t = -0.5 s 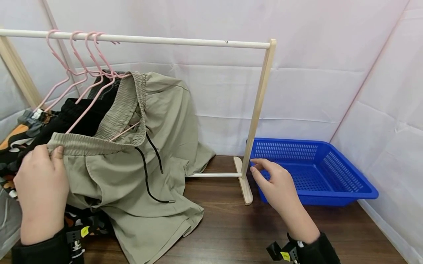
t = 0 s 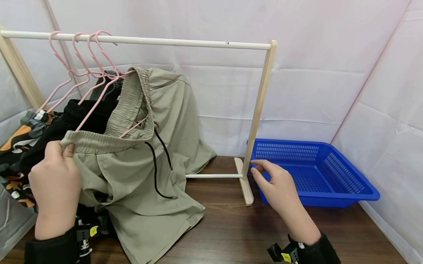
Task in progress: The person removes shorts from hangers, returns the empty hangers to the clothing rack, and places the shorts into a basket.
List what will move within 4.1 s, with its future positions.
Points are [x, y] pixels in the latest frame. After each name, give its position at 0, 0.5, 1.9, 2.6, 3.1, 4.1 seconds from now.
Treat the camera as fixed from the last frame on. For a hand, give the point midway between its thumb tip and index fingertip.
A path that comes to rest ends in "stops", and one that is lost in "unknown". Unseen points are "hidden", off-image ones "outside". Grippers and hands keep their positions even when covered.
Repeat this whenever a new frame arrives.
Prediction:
khaki drawstring shorts: [142, 155] [146, 155] [157, 172] [169, 185] [176, 190] [190, 198]
pink wire hanger: [118, 89] [123, 89] [165, 116] [190, 137] [196, 142] [213, 154]
left hand: [74, 149] [77, 146] [85, 151] [100, 156] [108, 155] [137, 156]
right hand: [251, 164] [252, 164] [267, 153] [270, 147] [273, 154] [258, 160]

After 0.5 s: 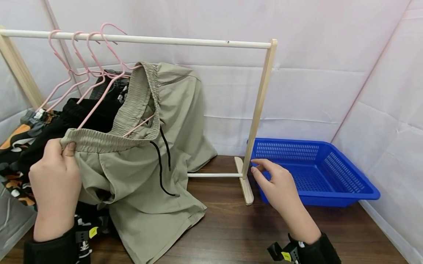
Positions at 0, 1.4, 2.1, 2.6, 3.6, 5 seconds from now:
khaki drawstring shorts: [145, 154] [156, 171] [169, 184] [176, 189] [190, 198] [200, 206]
pink wire hanger: [123, 88] [165, 115] [190, 136] [195, 141] [213, 153] [217, 163]
left hand: [77, 146] [85, 150] [99, 155] [107, 154] [137, 155] [172, 159]
right hand: [252, 163] [267, 152] [270, 146] [273, 153] [258, 159] [261, 166]

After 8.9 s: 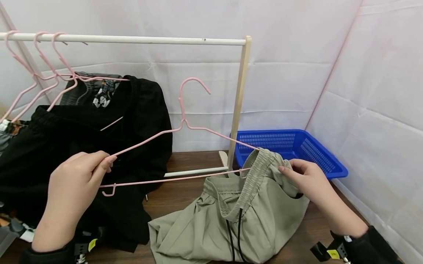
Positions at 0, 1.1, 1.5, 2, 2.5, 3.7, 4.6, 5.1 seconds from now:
khaki drawstring shorts: [238, 214] [231, 220] [230, 222] stops
pink wire hanger: [185, 145] [181, 136] [186, 137] [168, 119] [165, 109] [174, 88] [183, 96] [181, 97]
left hand: [119, 162] [118, 160] [126, 161] [114, 162] [113, 155] [142, 132] [151, 131] [146, 127]
right hand: [282, 170] [266, 187] [256, 193] [256, 185] [258, 183] [249, 196] [247, 197] [242, 202]

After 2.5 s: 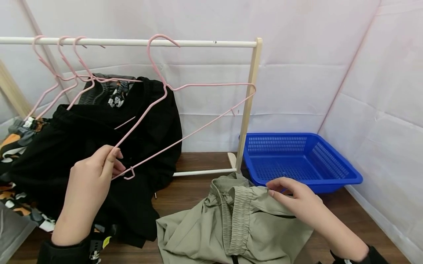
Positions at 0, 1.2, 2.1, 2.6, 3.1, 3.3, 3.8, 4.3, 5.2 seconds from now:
khaki drawstring shorts: [235, 224] [234, 224] [234, 224] [234, 224] [234, 224] [234, 224] [231, 224] [228, 224] [223, 221]
pink wire hanger: [174, 110] [185, 90] [193, 97] [191, 98] [189, 98] [188, 98] [184, 99] stops
left hand: [125, 153] [153, 131] [161, 131] [157, 127] [154, 125] [152, 126] [137, 127] [130, 127] [163, 152]
right hand: [266, 186] [256, 199] [254, 200] [249, 204] [240, 219] [239, 222] [234, 226] [229, 227] [224, 217]

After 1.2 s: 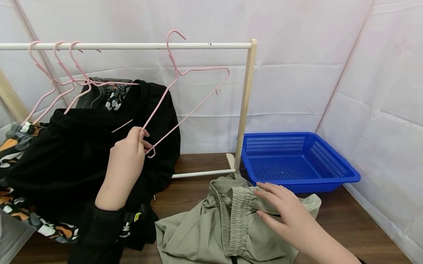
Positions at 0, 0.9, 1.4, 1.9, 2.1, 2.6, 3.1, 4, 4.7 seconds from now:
khaki drawstring shorts: [234, 224] [234, 224] [234, 224] [234, 224] [234, 224] [229, 225] [227, 225] [222, 222] [219, 213]
pink wire hanger: [181, 92] [190, 99] [188, 100] [186, 100] [185, 100] [181, 101] stops
left hand: [150, 133] [158, 133] [154, 129] [151, 127] [149, 128] [134, 129] [126, 130] [160, 154] [167, 155]
right hand: [254, 199] [252, 200] [247, 204] [239, 220] [238, 223] [233, 226] [228, 228] [223, 217] [224, 196]

